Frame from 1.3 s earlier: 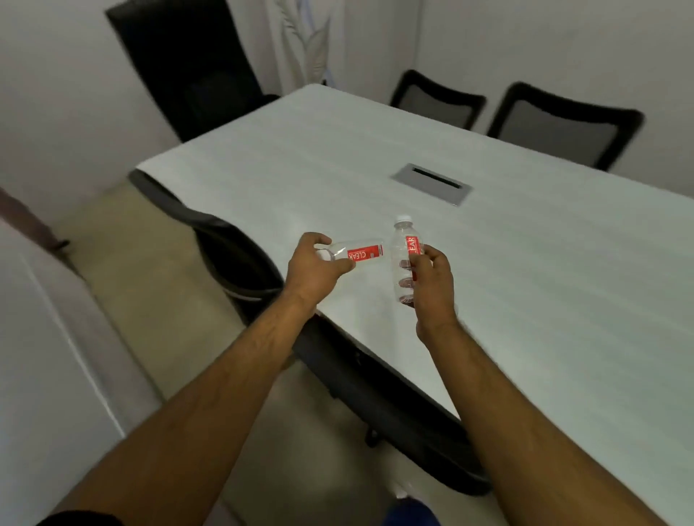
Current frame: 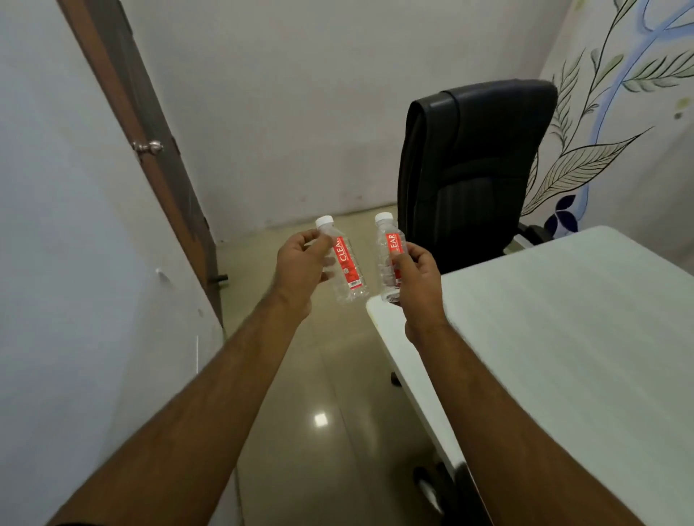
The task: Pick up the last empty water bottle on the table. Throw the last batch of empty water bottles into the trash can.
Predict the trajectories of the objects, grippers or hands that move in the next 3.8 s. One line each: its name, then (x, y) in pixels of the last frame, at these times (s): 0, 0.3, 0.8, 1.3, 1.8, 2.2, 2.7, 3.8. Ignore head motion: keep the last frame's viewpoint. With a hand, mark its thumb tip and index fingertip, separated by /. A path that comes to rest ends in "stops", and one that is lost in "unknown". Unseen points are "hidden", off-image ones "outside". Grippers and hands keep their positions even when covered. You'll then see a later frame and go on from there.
clear plastic bottle with red label: (343, 260) (314, 188) (314, 134) (356, 114) (416, 109) (450, 103) (469, 131) hidden
clear plastic bottle with red label: (391, 257) (353, 193) (338, 138) (368, 119) (429, 113) (458, 108) (473, 137) hidden
left hand: (331, 231)/(331, 234) (312, 166)/(314, 170) (313, 119)/(314, 123) (357, 106)/(358, 109) (419, 102)/(421, 106) (454, 97)/(454, 101) (471, 129)/(472, 131) (480, 125)/(481, 127)
right hand: (395, 249)/(399, 244) (354, 187)/(360, 185) (337, 136)/(344, 136) (368, 116)/(375, 119) (428, 111)/(433, 114) (458, 106)/(462, 109) (472, 137)/(475, 138) (487, 125)/(487, 126)

